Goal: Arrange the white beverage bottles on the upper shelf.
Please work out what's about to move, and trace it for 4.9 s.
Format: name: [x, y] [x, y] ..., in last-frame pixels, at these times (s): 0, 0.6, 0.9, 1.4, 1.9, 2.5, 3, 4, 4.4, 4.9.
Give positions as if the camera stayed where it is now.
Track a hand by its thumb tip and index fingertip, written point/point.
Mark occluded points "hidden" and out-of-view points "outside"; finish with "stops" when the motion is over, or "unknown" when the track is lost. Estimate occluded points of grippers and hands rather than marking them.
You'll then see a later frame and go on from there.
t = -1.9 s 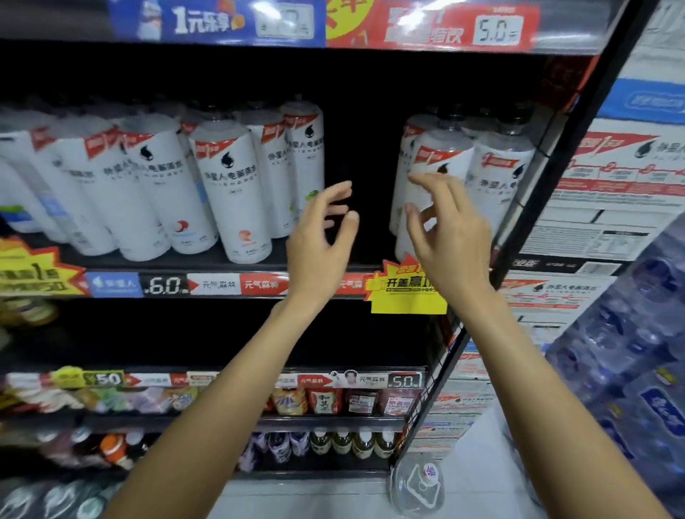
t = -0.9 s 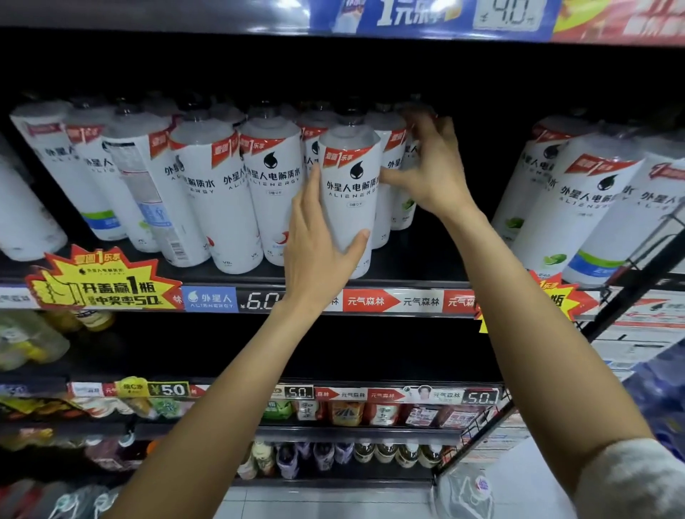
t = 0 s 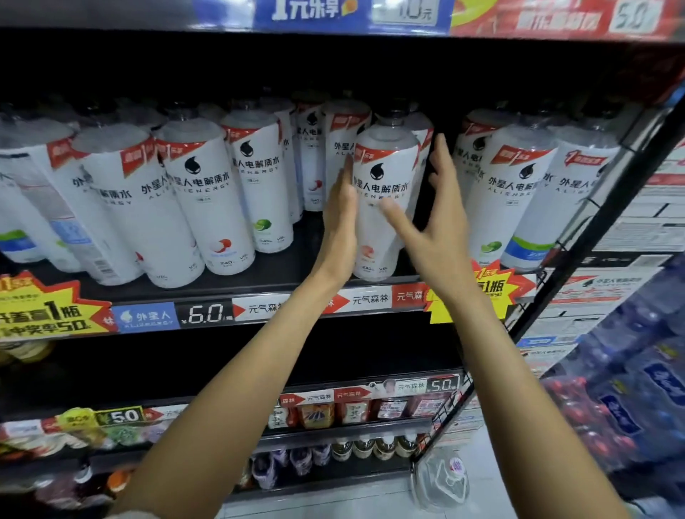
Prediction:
white bottle with peach label: [383, 195] [434, 194] [452, 192] [456, 192] [442, 184] stops
white beverage bottle: [418, 150] [400, 150] [418, 148] [426, 148] [406, 159] stops
white bottle with lime label: [342, 139] [342, 139] [342, 139] [342, 139] [342, 139] [342, 139] [325, 161] [347, 171] [354, 161] [323, 161]
white bottle with lychee label: [311, 150] [311, 150] [311, 150] [311, 150] [311, 150] [311, 150] [311, 150] [311, 150] [311, 150] [312, 132]
left hand: [366, 178]/[359, 165] [416, 169]/[374, 157] [431, 178]/[392, 160] [428, 177]/[406, 164] [423, 211]/[400, 179] [222, 228]/[180, 176] [221, 243]/[218, 187] [358, 222]/[335, 159] [364, 218]/[349, 161] [279, 228]/[289, 191]
right hand: [387, 191]/[442, 140] [420, 192]/[484, 150] [440, 198]/[499, 148] [439, 165]/[487, 130] [471, 178]/[489, 148] [263, 205]/[291, 153] [321, 177]/[343, 137] [372, 196]/[391, 129] [388, 191]/[398, 137] [303, 189]/[327, 139]

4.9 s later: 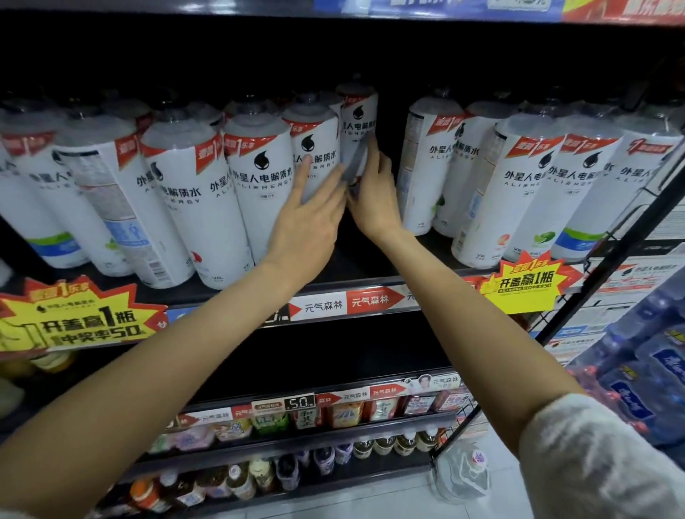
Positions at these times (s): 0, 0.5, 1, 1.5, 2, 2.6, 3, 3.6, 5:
white bottle with lime label: [428, 163] [428, 163] [428, 163] [428, 163] [428, 163] [428, 163] [430, 140] [441, 147] [407, 147]
white bottle with lychee label: [358, 126] [356, 126] [356, 123] [355, 145] [443, 179] [454, 185] stops
white bottle with lime label: [314, 144] [314, 144] [314, 144] [314, 144] [314, 144] [314, 144] [314, 144] [314, 144] [314, 169]
left hand: [327, 225]/[336, 187] [331, 222]/[333, 179] [330, 218]/[320, 196] [336, 208]/[343, 191] [439, 209]/[408, 154] [417, 180]/[389, 138] [428, 181]/[399, 132] [418, 177]/[404, 152] [286, 234]/[236, 172]
right hand: [346, 185]/[371, 134] [348, 171]/[376, 134] [340, 169]/[348, 110] [344, 198]/[356, 123] [426, 217]/[477, 156] [414, 205]/[503, 149] [412, 202]/[503, 148] [435, 210]/[496, 158] [302, 184]/[347, 119]

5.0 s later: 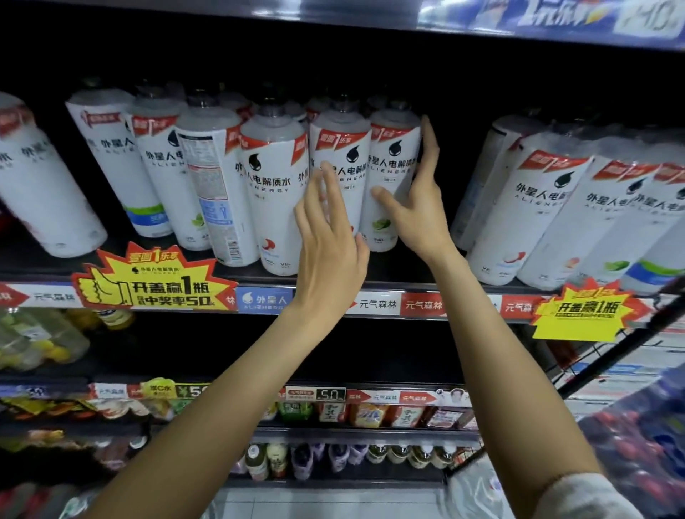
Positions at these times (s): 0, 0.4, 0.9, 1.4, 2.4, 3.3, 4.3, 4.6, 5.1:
white bottle with lime label: [390, 171] [422, 175] [440, 165] [436, 136] [445, 142] [335, 134] stops
white bottle with lychee label: [341, 161] [346, 159] [375, 169] [458, 197] [469, 190] [408, 180] stops
white bottle with lychee label: [276, 190] [276, 190] [276, 190] [276, 190] [276, 190] [278, 189] [316, 186] [293, 182] [291, 181]
white bottle with lime label: hidden [382, 147] [382, 147] [382, 147] [382, 147] [382, 147] [382, 147] [382, 147] [369, 154]
white bottle with peach label: [217, 182] [217, 182] [217, 182] [217, 182] [217, 182] [213, 179] [197, 175] stops
left hand: [354, 230]/[321, 167] [368, 218]/[334, 165] [378, 224]/[338, 161] [413, 196]/[411, 175] [465, 201]/[422, 162] [242, 209]/[183, 160] [329, 200]/[280, 139] [313, 193]/[252, 136] [310, 192]/[249, 135]
right hand: [375, 184]/[427, 126] [396, 189]/[460, 133] [418, 196]/[472, 142] [415, 229]/[490, 186] [450, 237]/[513, 190] [260, 226]/[313, 161] [300, 227]/[350, 170] [376, 189]/[389, 154] [366, 152]/[374, 108]

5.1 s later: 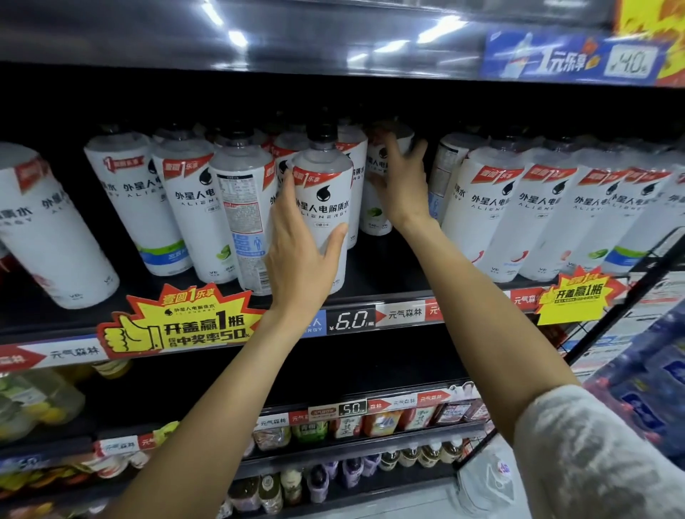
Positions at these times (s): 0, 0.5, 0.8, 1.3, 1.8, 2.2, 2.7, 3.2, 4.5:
white bottle with lychee label: [322, 209] [322, 207] [323, 206] [351, 214] [425, 213] [430, 209] stops
white bottle with lime label: [382, 177] [395, 195] [403, 186] [400, 178] stops
white bottle with peach label: [353, 166] [353, 166] [353, 166] [353, 166] [353, 166] [353, 166] [353, 166] [346, 179] [316, 160]
left hand: [341, 217]/[280, 169] [342, 218]/[281, 169] [343, 218]/[282, 170] [367, 225]/[314, 173] [430, 213]/[391, 179] [447, 191]/[372, 166] [437, 196]/[387, 171] [333, 241]/[338, 219] [268, 235]/[268, 234]
right hand: [374, 174]/[378, 134] [384, 188]/[415, 144] [387, 201]/[421, 149] [408, 215]/[417, 172] [406, 234]/[456, 210] [412, 234]/[461, 209] [416, 238]/[461, 211] [345, 245]/[362, 197] [307, 203]/[309, 167]

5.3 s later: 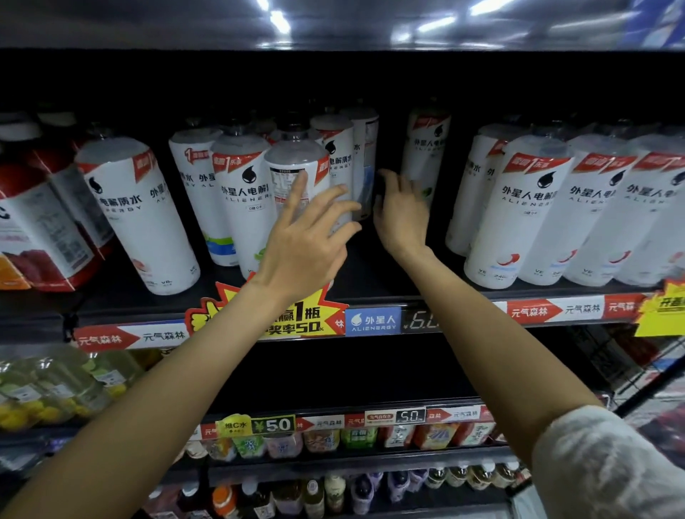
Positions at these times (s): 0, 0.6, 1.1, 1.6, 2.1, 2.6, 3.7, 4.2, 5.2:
white bottle with peach label: [298, 180] [298, 180] [298, 180] [298, 180] [298, 180] [298, 180] [444, 203] [464, 201] [454, 198]
white bottle with lime label: [425, 152] [418, 143] [392, 163] [412, 186] [439, 183] [442, 174] [442, 174] [436, 150] [424, 169]
left hand: [337, 227]/[343, 220] [344, 228]/[348, 224] [346, 232]/[353, 226] [425, 196]/[386, 151] [450, 193]/[413, 147] [353, 208]/[360, 182] [450, 206]/[418, 177] [429, 171]/[423, 174] [402, 199]/[404, 176]
right hand: [379, 201]/[384, 173] [400, 183]/[429, 138] [370, 183]/[427, 137] [430, 217]/[456, 172] [500, 228]/[492, 202] [397, 232]/[401, 200] [423, 236]/[480, 188] [440, 231]/[500, 185] [427, 245]/[422, 218]

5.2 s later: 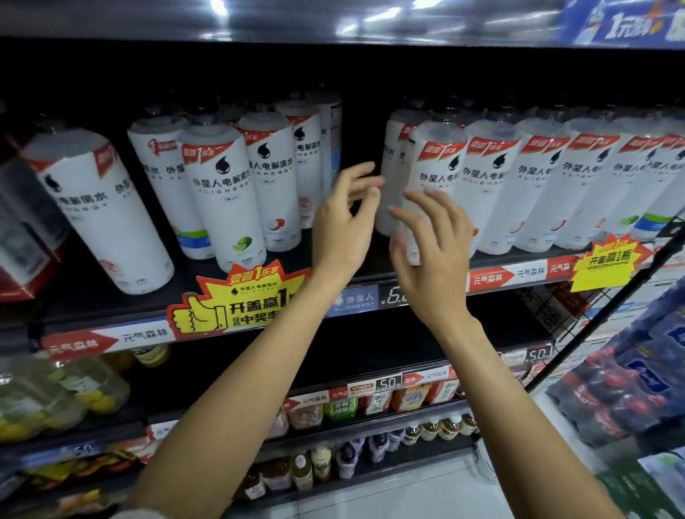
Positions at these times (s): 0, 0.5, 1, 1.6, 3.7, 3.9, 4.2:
white bottle with peach label: [304, 161] [305, 152] [329, 170] [356, 167] [355, 122] stops
white bottle with lychee label: [272, 180] [272, 180] [272, 180] [262, 168] hidden [373, 194] [376, 195]
left hand: [375, 185]/[376, 163] [293, 204]/[288, 178] [287, 209]/[301, 181] [290, 219]/[280, 165] unknown
right hand: [400, 227]/[394, 203] [301, 191]/[325, 127] [309, 189]/[358, 135] [354, 205]/[381, 155] [380, 174]/[412, 135] [377, 150]/[402, 133] [380, 148]/[404, 128]

